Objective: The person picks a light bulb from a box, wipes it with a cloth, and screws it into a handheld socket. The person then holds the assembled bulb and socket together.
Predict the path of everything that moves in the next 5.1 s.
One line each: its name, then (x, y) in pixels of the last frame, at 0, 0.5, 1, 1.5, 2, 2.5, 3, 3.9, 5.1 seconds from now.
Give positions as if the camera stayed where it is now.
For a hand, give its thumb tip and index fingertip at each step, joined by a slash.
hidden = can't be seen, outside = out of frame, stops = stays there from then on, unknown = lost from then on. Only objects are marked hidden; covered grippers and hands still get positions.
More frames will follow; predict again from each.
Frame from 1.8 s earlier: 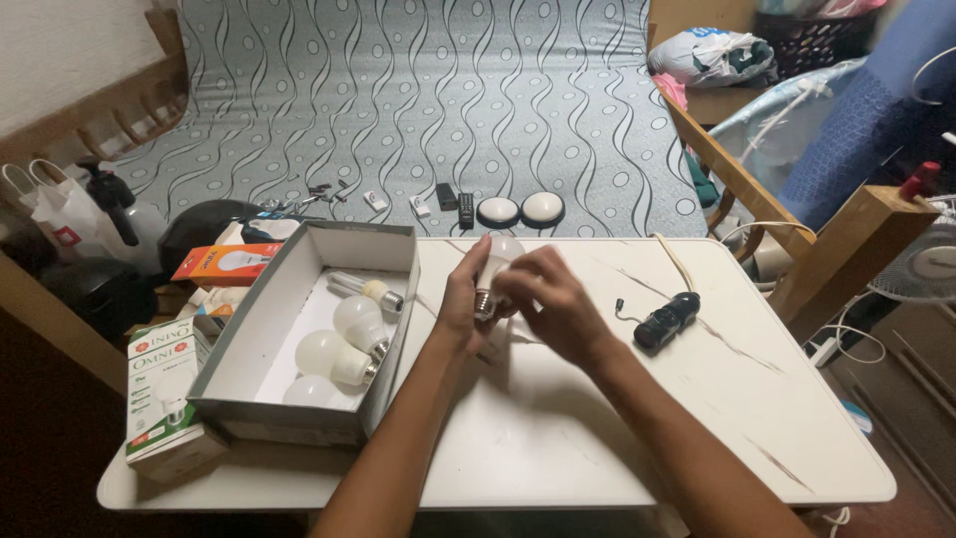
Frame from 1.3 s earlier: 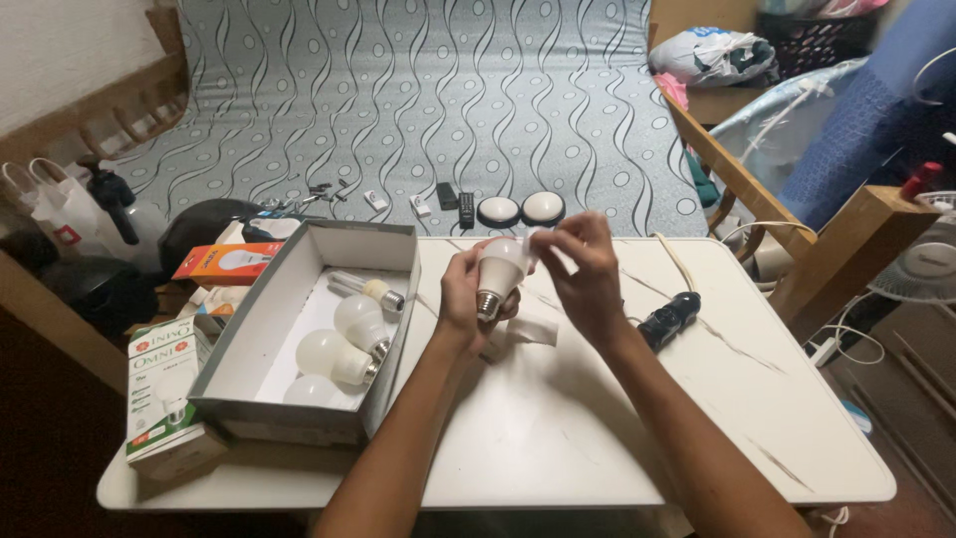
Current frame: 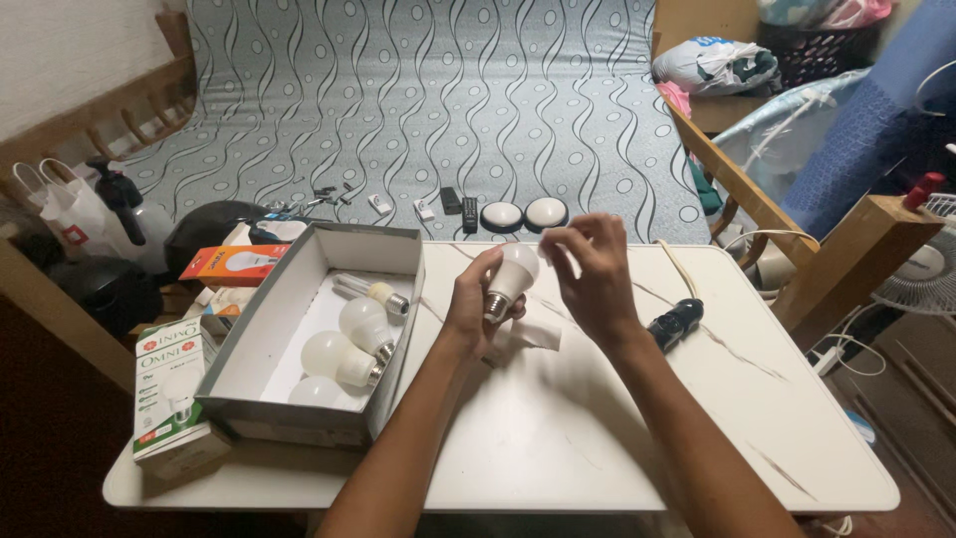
white LED bulb: (512, 275) (502, 266) (497, 272) (498, 272) (500, 267) (504, 277) (507, 273) (499, 275) (492, 275)
small white wiping cloth: (541, 254) (527, 257) (513, 260) (531, 254) (531, 256) (531, 258) (533, 256) hidden hidden
left hand: (494, 249)/(520, 251) (479, 254)/(515, 245) (480, 247)/(513, 243) (474, 241)/(515, 260) (479, 243)/(513, 268) (476, 247)/(518, 264) (483, 237)/(515, 259) (471, 249)/(513, 262) (467, 247)/(509, 260)
right hand: (543, 255)/(543, 247) (506, 291)/(504, 282) (519, 274)/(519, 265) (542, 255)/(541, 244) (513, 284)/(514, 270) (537, 259)/(539, 252) (535, 260)/(537, 255) (561, 259)/(560, 253) (560, 262)/(559, 249)

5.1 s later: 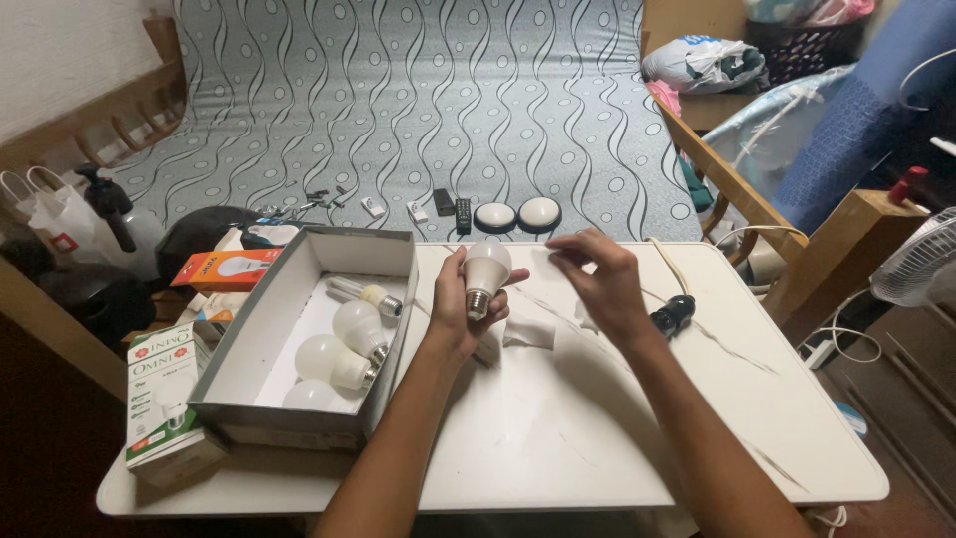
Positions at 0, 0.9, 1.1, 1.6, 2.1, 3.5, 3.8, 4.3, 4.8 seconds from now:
small white wiping cloth: hidden hidden hidden hidden (507, 253) (514, 255) (512, 262) (512, 283) (517, 272)
right hand: (552, 261)/(552, 248) (504, 279)/(506, 266) (507, 277)/(509, 265) (506, 278)/(509, 274) (509, 276)/(510, 268) (515, 276)/(523, 274) (513, 282)/(519, 276) (512, 282)/(525, 281) (522, 269)/(529, 260)

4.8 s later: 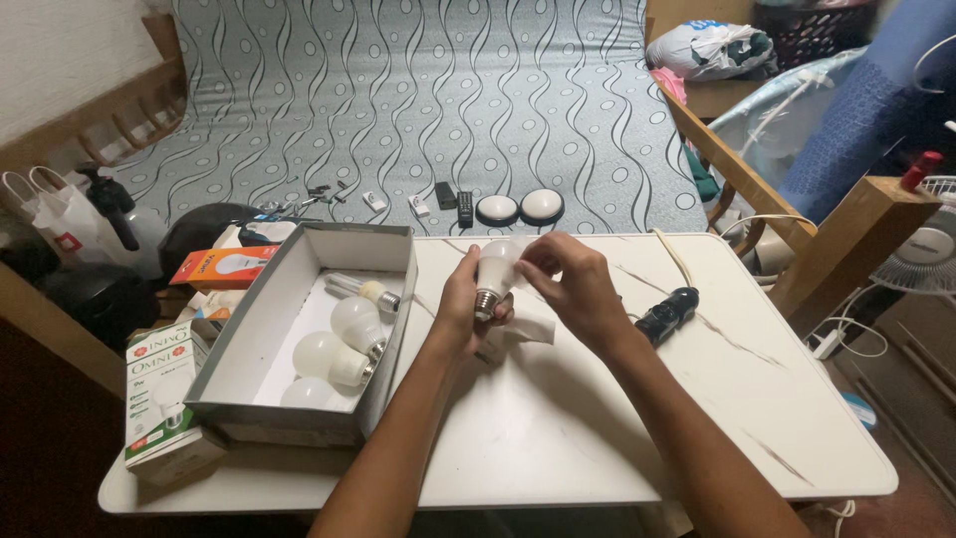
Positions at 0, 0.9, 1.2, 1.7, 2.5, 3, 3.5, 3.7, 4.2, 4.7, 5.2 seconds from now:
white LED bulb: (494, 272) (489, 273) (494, 260) (494, 259) (488, 263) (484, 261) (484, 254) (483, 258) (487, 253) (495, 256) (492, 261)
small white wiping cloth: (517, 269) (490, 272) (485, 273) (483, 271) (506, 273) (504, 268) (503, 264) (502, 262) (480, 268) (493, 257) (505, 247)
left hand: (472, 245)/(505, 269) (478, 238)/(503, 261) (470, 246)/(496, 241) (452, 253)/(496, 245) (467, 241)/(500, 254) (457, 248)/(491, 239) (467, 236)/(491, 213) (444, 244)/(487, 217) (465, 248)/(491, 224) (464, 261)/(490, 222) (455, 252)/(489, 225)
right hand: (521, 266)/(529, 257) (511, 279)/(499, 267) (501, 297)/(477, 276) (497, 302)/(474, 265) (517, 279)/(514, 263) (496, 299)/(479, 284) (492, 286)/(487, 275) (505, 267)/(501, 255) (491, 294)/(484, 282) (503, 292)/(479, 277) (515, 271)/(498, 248)

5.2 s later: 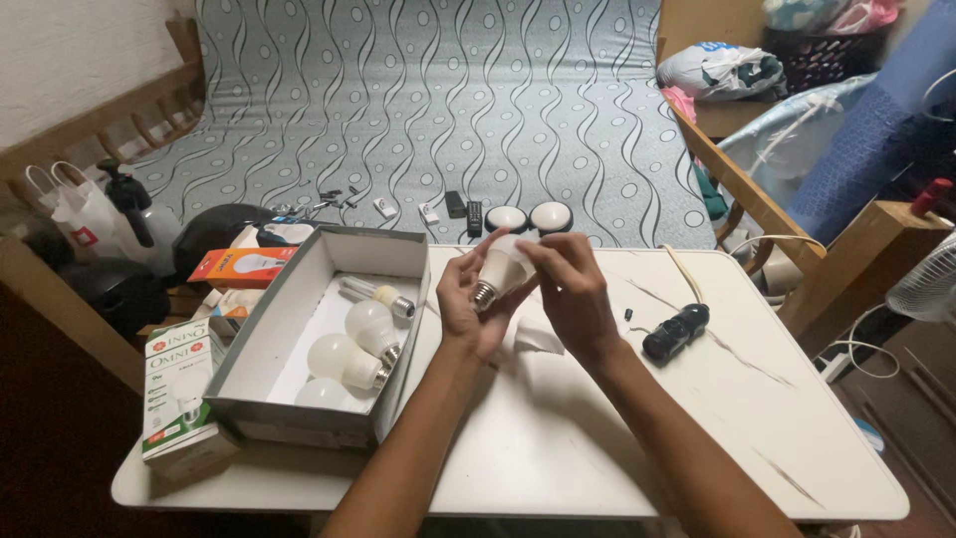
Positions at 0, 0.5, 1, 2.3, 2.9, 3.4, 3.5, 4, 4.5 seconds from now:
small white wiping cloth: (518, 254) hidden hidden (509, 273) (510, 290) (498, 307) stops
left hand: (468, 258)/(501, 232) (469, 259)/(499, 223) (479, 265)/(507, 226) (476, 248)/(508, 251) (469, 253)/(497, 230) stops
right hand: (527, 278)/(511, 255) (516, 292)/(498, 275) (520, 292)/(496, 274) (525, 271)/(522, 259) (515, 289)/(508, 282) (503, 296)/(503, 290) stops

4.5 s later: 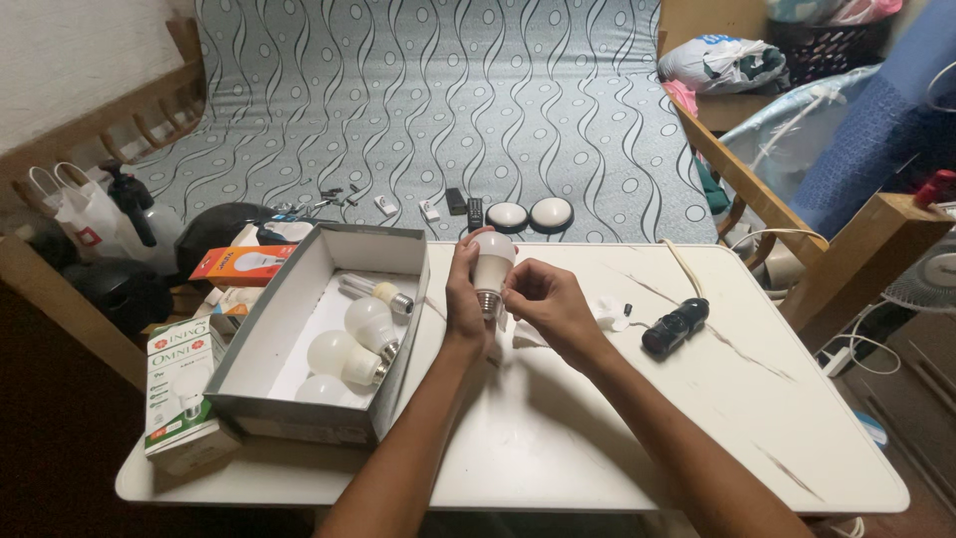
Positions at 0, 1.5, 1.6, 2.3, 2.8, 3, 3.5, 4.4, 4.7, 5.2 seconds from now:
small white wiping cloth: (503, 309) (505, 312) (506, 312) (506, 311) (542, 268) (529, 273) (516, 284) hidden hidden hidden
left hand: (470, 245)/(490, 229) (478, 246)/(495, 234) (478, 247)/(495, 234) (471, 244)/(492, 230) (465, 248)/(502, 247) (463, 248)/(500, 247) (482, 246)/(508, 246) (533, 269)/(520, 241) (528, 281)/(512, 248) (543, 291)/(521, 276)
right hand: (501, 294)/(504, 293) (504, 297)/(507, 298) (504, 296)/(507, 298) (503, 297)/(507, 291) (557, 262)/(552, 255) (548, 266)/(544, 259) (519, 275)/(521, 269) (521, 283)/(529, 226) (504, 315)/(505, 239) (524, 290)/(508, 234)

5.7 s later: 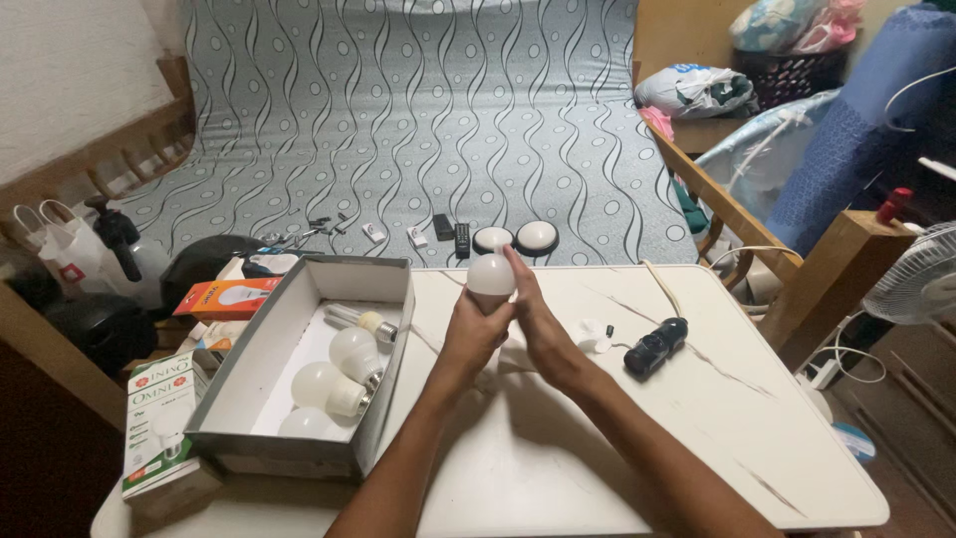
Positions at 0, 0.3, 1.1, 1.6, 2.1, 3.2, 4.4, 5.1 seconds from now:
white LED bulb: (490, 281) (504, 286) (479, 274) (491, 286) (489, 277) (494, 286) (473, 261) (478, 250)
black corded bulb socket: (656, 347) (656, 347) (656, 347) (656, 347) (656, 347) (656, 353) (542, 290) (534, 295)
left hand: (516, 304)/(503, 287) (515, 312)/(493, 285) (504, 295)/(466, 279) (522, 305)/(493, 288) (510, 294)/(472, 282) (520, 294)/(484, 259) (498, 280)/(483, 250) (464, 268)/(465, 243)
right hand: (524, 296)/(506, 251) (529, 281)/(502, 250) (521, 277)/(495, 259) (505, 300)/(490, 253) (549, 262)/(491, 268) (674, 366)/(628, 338) (524, 308)/(530, 283) (517, 306)/(516, 286)

